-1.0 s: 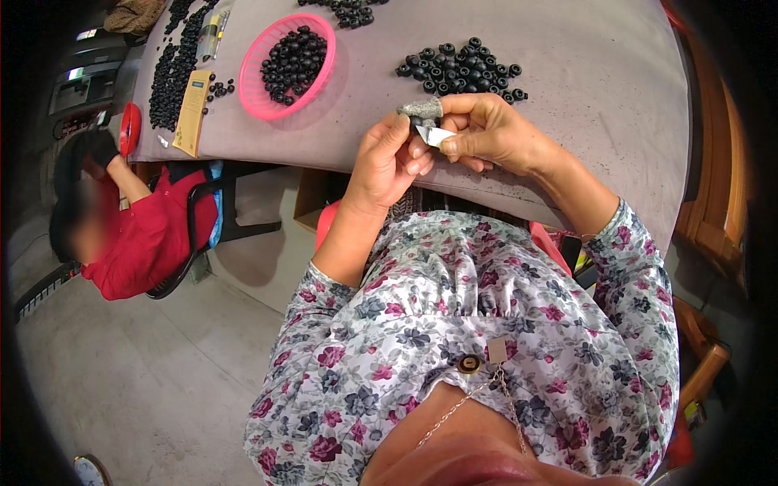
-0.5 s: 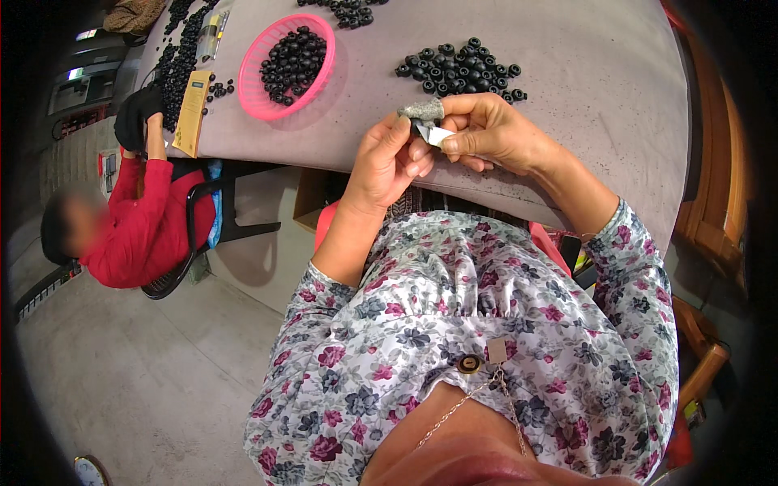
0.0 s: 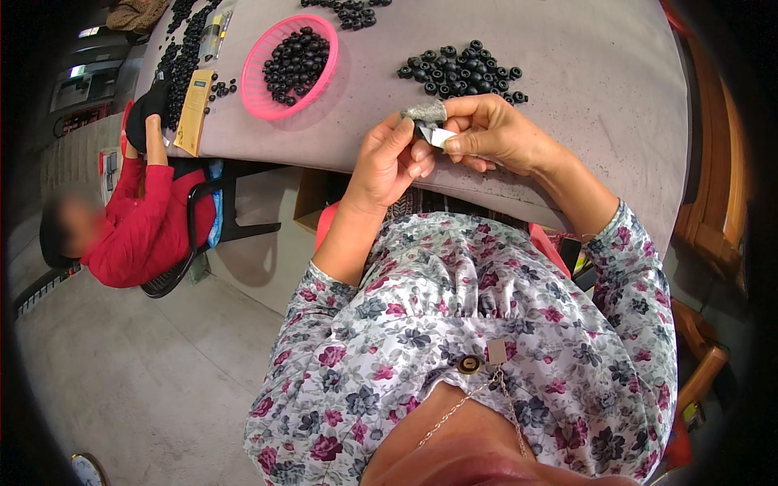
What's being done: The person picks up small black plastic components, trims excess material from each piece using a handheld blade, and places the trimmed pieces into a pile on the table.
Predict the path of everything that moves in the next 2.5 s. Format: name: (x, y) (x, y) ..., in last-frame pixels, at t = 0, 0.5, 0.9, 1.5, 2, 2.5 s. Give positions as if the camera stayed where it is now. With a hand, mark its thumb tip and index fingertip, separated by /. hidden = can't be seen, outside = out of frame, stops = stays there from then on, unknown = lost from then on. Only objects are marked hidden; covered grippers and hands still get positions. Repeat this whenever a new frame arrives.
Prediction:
small blade with white wrapped handle: (440, 137) (436, 140) (424, 139) (461, 86) (459, 80) (470, 80)
small black plastic piece: (422, 128) (418, 132) (402, 136) hidden hidden hidden
left hand: (402, 119)/(428, 126) (398, 122)/(424, 127) (379, 125)/(402, 126) (417, 116)/(399, 117) (408, 75)/(387, 76) (419, 75)/(404, 77)
right hand: (445, 144)/(422, 128) (440, 149)/(422, 136) (427, 147)/(408, 134) (462, 90)/(456, 93) (461, 88)/(459, 92) (471, 90)/(472, 92)

